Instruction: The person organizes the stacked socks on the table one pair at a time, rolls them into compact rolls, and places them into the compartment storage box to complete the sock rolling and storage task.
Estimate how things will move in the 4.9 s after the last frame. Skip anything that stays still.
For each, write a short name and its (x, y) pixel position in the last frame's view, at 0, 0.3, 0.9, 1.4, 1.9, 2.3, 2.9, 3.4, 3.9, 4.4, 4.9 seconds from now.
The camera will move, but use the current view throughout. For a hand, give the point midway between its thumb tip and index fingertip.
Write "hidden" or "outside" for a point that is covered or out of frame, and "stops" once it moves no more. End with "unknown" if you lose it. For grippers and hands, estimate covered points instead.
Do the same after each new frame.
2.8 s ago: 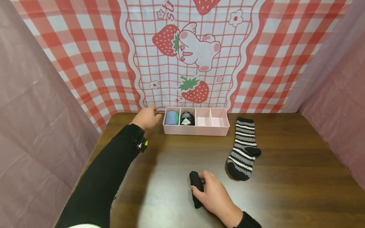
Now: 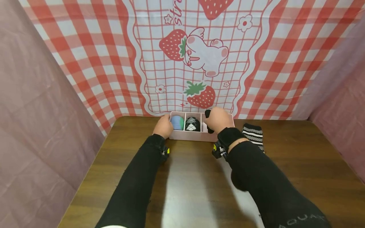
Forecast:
black and white striped socks: (255, 141) (255, 141) (255, 141) (255, 141) (255, 141) (255, 141) (255, 141) (249, 160) (249, 160) (249, 164) (245, 175)
left hand: (174, 118) (173, 118) (173, 118) (174, 119) (174, 118) (179, 112) (231, 162) (245, 184) (244, 190) (241, 194) (236, 208)
right hand: (211, 122) (209, 122) (207, 126) (207, 124) (209, 125) (208, 131) (241, 141) (248, 139) (248, 141) (248, 145) (246, 154)

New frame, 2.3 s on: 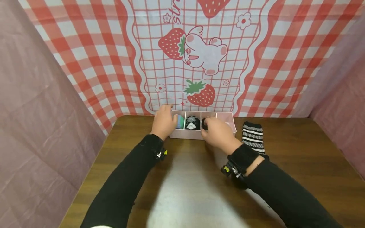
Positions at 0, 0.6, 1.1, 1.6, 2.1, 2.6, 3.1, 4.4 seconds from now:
black and white striped socks: (254, 143) (254, 143) (249, 158) (249, 158) (248, 162) (244, 173) (241, 178) (221, 183)
left hand: (179, 111) (230, 160) (244, 181) (244, 188) (241, 191) (236, 205) (230, 214) (212, 223)
right hand: (207, 130) (241, 139) (248, 137) (248, 139) (248, 143) (246, 152) (242, 157) (220, 161)

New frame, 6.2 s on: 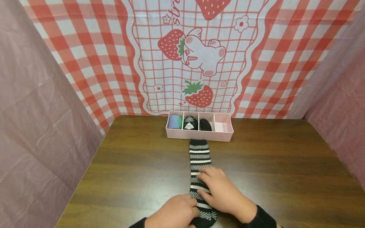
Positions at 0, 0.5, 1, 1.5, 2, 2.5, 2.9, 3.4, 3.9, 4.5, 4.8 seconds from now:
left hand: (198, 222) (198, 221) (195, 223) (197, 219) (197, 215) (198, 209) (196, 205) (197, 209) (197, 205) (196, 201) (195, 201)
right hand: (200, 183) (203, 208) (200, 221) (201, 217) (200, 213) (202, 213) (201, 214) (201, 210) stops

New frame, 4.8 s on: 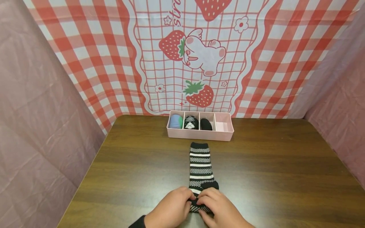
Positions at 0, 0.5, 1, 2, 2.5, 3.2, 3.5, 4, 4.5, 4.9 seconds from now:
black and white striped socks: (201, 183) (200, 184) (200, 185) (199, 185) (198, 186) (198, 187) (198, 188) (198, 189) stops

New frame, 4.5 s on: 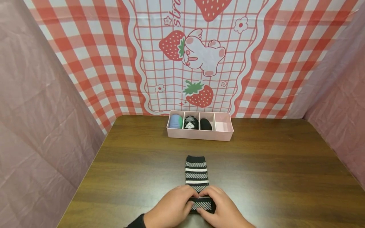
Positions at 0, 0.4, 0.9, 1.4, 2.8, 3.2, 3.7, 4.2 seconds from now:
black and white striped socks: (198, 189) (198, 191) (197, 192) (197, 193) (196, 197) (197, 197) (197, 201) (198, 201)

